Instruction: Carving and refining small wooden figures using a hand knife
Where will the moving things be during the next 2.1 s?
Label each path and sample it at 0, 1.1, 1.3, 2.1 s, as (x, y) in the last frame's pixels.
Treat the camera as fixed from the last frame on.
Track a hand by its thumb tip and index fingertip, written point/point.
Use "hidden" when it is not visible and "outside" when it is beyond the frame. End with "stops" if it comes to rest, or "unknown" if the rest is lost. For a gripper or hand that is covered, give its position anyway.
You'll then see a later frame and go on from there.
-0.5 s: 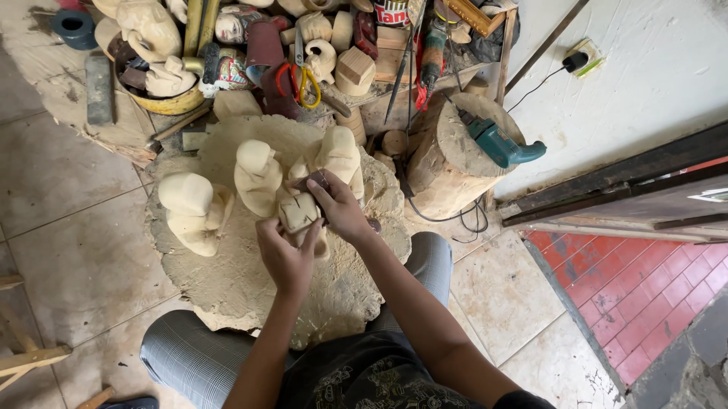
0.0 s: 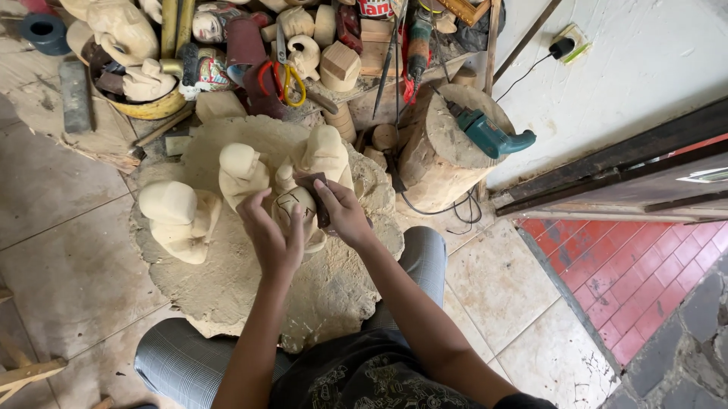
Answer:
dark brown sandpaper piece: (314, 191) (359, 221) stops
left hand: (298, 205)/(270, 189) (290, 194)/(293, 190) stops
right hand: (316, 182)/(309, 199) (305, 198)/(295, 175) (291, 182)/(281, 177) (307, 197)/(295, 177)

